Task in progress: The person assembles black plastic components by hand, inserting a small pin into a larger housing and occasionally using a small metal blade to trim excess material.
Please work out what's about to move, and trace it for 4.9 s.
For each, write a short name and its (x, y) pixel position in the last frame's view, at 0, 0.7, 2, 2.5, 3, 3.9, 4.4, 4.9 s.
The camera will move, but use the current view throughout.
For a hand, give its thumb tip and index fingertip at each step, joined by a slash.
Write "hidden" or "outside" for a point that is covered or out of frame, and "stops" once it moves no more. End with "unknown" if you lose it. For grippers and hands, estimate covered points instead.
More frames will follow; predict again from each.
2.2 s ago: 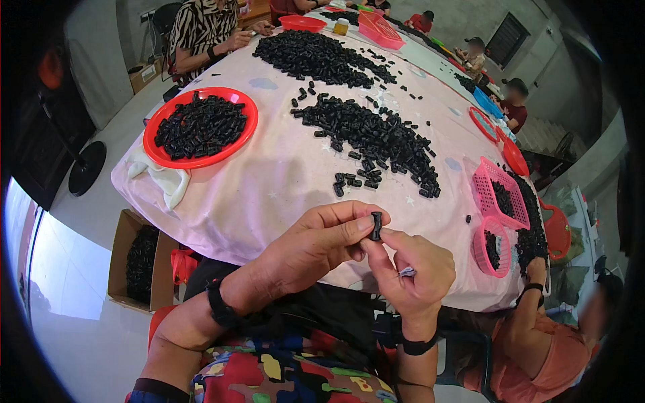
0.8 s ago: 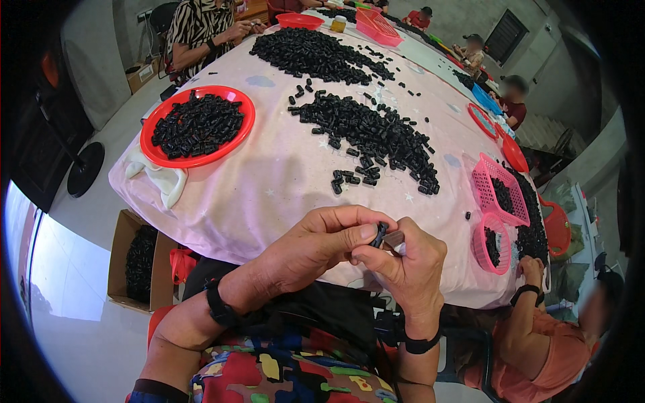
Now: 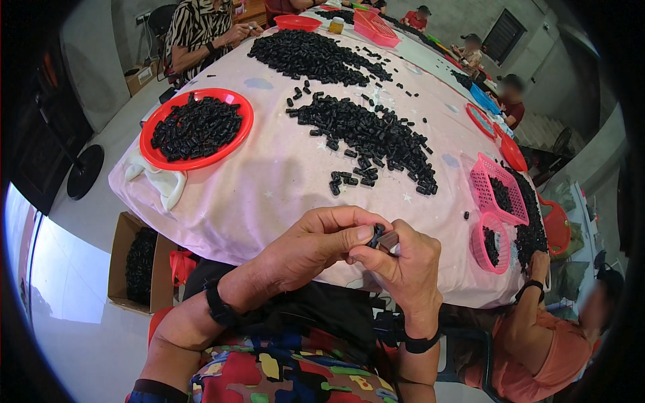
small black plastic component: (376, 236) (378, 239) (373, 223) (372, 232) stops
small metal blade: (388, 241) (395, 241) (402, 253) (411, 251) (414, 256) (393, 239) (391, 239) (388, 241)
left hand: (365, 229)/(384, 230) (367, 233)/(386, 231) (360, 222)/(378, 214) (362, 218)/(378, 230) (363, 228)/(377, 221) (365, 230)/(380, 223) stops
right hand: (347, 256)/(385, 244) (351, 256)/(384, 245) (362, 240)/(384, 224) (380, 243)/(386, 223) (380, 247)/(384, 217) (348, 259)/(387, 243) stops

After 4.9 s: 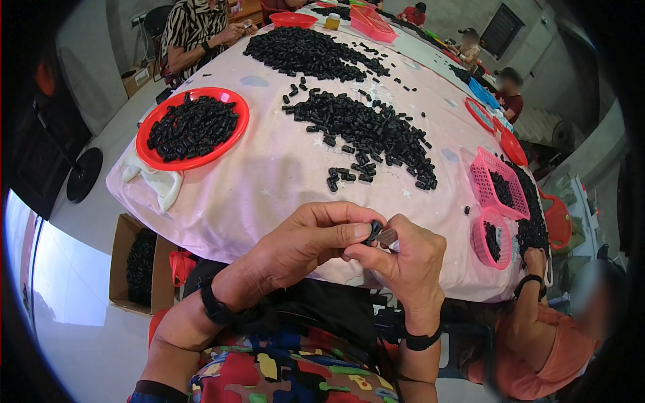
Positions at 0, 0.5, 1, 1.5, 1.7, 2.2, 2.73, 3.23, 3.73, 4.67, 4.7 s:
small black plastic component: (373, 233) (373, 233) (373, 234) (371, 231) (370, 231) (369, 230) (368, 229) (368, 227) (367, 231) (367, 215) (367, 215)
small metal blade: (387, 238) (388, 236) (389, 236) (385, 235) (385, 234) (383, 234) (383, 234) (381, 234) (404, 243) (409, 249) (409, 249)
left hand: (363, 230)/(379, 223) (363, 229)/(379, 223) (362, 229)/(381, 222) (360, 226)/(376, 220) (360, 227)/(376, 220) (359, 227)/(376, 220) (359, 225)/(375, 221) (358, 224)/(374, 220) (357, 225)/(366, 221) (356, 216)/(371, 209) (355, 216)/(371, 209)
right hand: (345, 252)/(387, 239) (344, 253)/(387, 239) (344, 253)/(390, 239) (343, 251)/(389, 240) (343, 251)/(391, 240) (341, 249)/(387, 241) (341, 249)/(386, 241) (341, 248)/(384, 239) (372, 232)/(381, 217) stops

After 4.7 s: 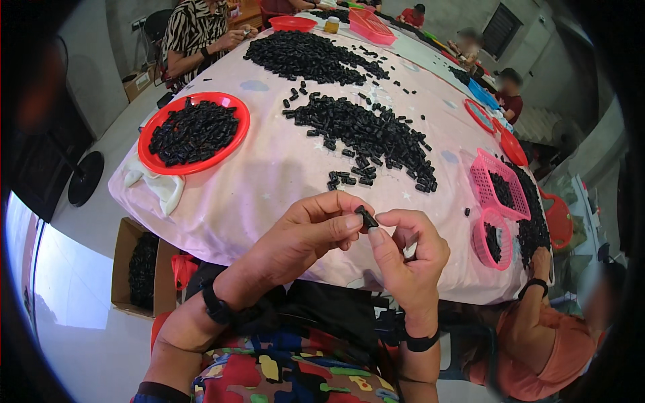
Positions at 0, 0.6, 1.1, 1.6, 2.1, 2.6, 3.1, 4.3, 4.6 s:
small black plastic component: (367, 219) (363, 216) (367, 226) (369, 234) stops
small metal blade: (408, 252) (393, 265) (388, 237) (385, 237) (387, 238) (382, 239) (383, 239) (386, 239) (392, 245)
left hand: (355, 220)/(370, 212) (353, 217)/(370, 213) (360, 221)/(377, 223) (363, 229)/(381, 226) stops
right hand: (375, 232)/(381, 219) (369, 237)/(373, 224) (345, 253)/(383, 241) (343, 257)/(382, 242) (345, 254)/(384, 242) (343, 255)/(382, 242) (341, 256)/(384, 246) (346, 255)/(384, 247) unknown

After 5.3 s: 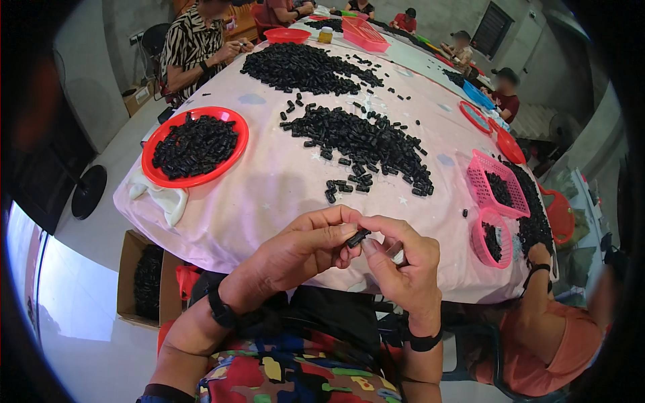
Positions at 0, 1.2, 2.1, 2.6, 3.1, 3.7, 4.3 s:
small metal blade: (401, 262) (394, 270) (383, 241) stops
left hand: (350, 225)/(367, 223) (350, 224)/(367, 222) (359, 229)/(380, 228) stops
right hand: (370, 245)/(369, 222) (360, 244)/(368, 234) (341, 261)/(380, 243) stops

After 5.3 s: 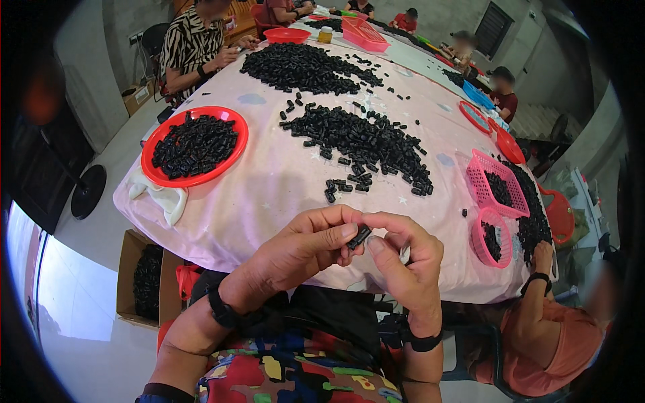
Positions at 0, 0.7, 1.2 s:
small black plastic component: (359, 237) (364, 225) (362, 227)
small metal blade: (405, 255) (408, 254) (396, 266)

